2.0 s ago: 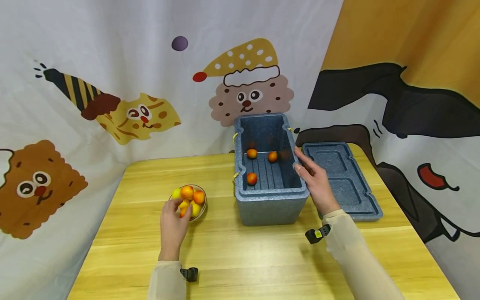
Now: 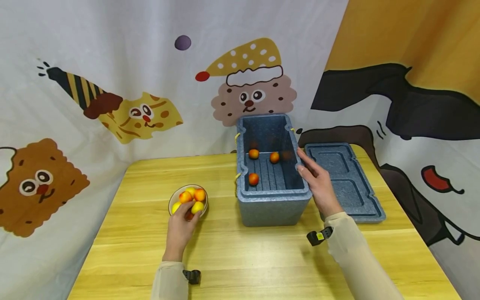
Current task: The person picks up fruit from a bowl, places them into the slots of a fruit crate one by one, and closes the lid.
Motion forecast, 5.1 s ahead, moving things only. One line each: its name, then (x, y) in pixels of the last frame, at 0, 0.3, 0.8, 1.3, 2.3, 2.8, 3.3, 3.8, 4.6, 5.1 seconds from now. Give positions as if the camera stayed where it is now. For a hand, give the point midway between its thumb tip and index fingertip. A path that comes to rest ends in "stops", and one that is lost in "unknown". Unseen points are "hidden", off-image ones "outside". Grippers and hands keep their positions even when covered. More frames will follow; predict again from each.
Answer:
yellow lemon-like fruit: (197, 207) (198, 206) (196, 203) (195, 190) (224, 138) (242, 119) (257, 113) (262, 116) (264, 123) (263, 125)
left hand: (199, 208) (199, 208) (197, 205) (195, 192) (225, 136) (245, 117) (260, 111) (265, 112) (267, 121) (264, 118)

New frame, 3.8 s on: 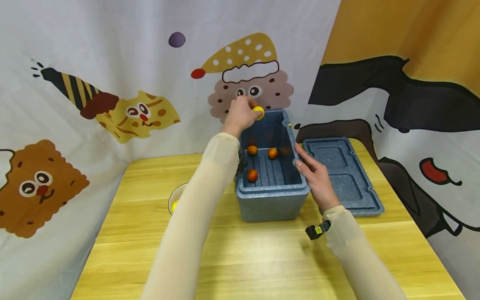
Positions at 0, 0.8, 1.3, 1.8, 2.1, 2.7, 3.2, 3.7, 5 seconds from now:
yellow lemon-like fruit: (258, 112) (260, 120) (259, 122) (251, 160) stops
left hand: (262, 109) (264, 117) (261, 114) (254, 109) (242, 113) (222, 145) (199, 175) (189, 197) (190, 199)

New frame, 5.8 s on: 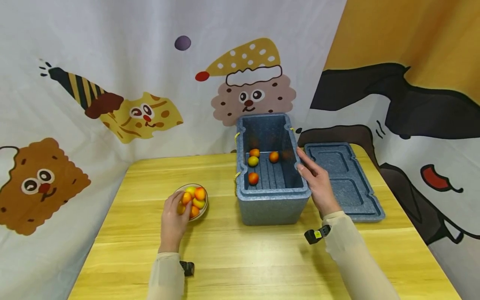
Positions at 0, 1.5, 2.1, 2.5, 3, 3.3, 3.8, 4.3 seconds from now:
orange-red peach: (186, 198) (211, 154) (250, 131) (263, 128) (270, 130) (274, 131) (274, 130) (269, 161)
left hand: (188, 199) (210, 154) (250, 129) (265, 127) (272, 130) (276, 131) (276, 128) (275, 123)

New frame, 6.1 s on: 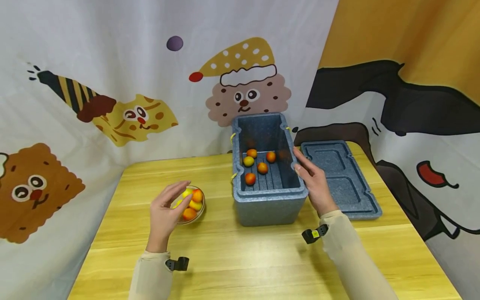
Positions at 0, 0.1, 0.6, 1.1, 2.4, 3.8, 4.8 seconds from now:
yellow lemon-like fruit: hidden hidden (174, 212) (178, 212) (177, 208) (220, 139) (254, 117)
left hand: (190, 192) (187, 195) (181, 205) (180, 210) (177, 207) (225, 138) (260, 113)

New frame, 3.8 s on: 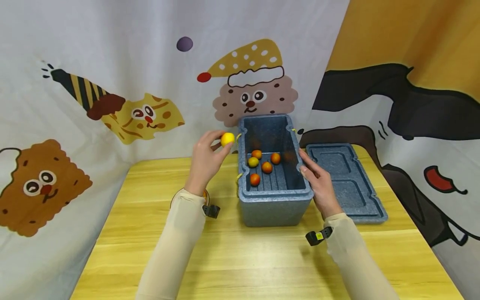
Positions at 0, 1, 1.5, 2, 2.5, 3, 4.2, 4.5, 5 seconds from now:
yellow lemon-like fruit: (228, 139) (262, 118) (270, 124) (265, 127) (279, 169) stops
left hand: (231, 138) (267, 114) (272, 120) (267, 122) (264, 115) (271, 113) (211, 173) (202, 181) (197, 196)

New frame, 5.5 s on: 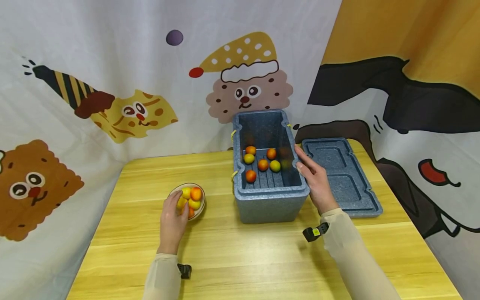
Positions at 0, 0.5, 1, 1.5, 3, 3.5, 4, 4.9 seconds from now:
yellow fruit with dark stem spot: (181, 203) (184, 203) (185, 200) (185, 199) (211, 151) (232, 130) (252, 116) (261, 119)
left hand: (186, 199) (186, 202) (185, 202) (185, 201) (215, 150) (236, 128) (256, 112) (265, 115)

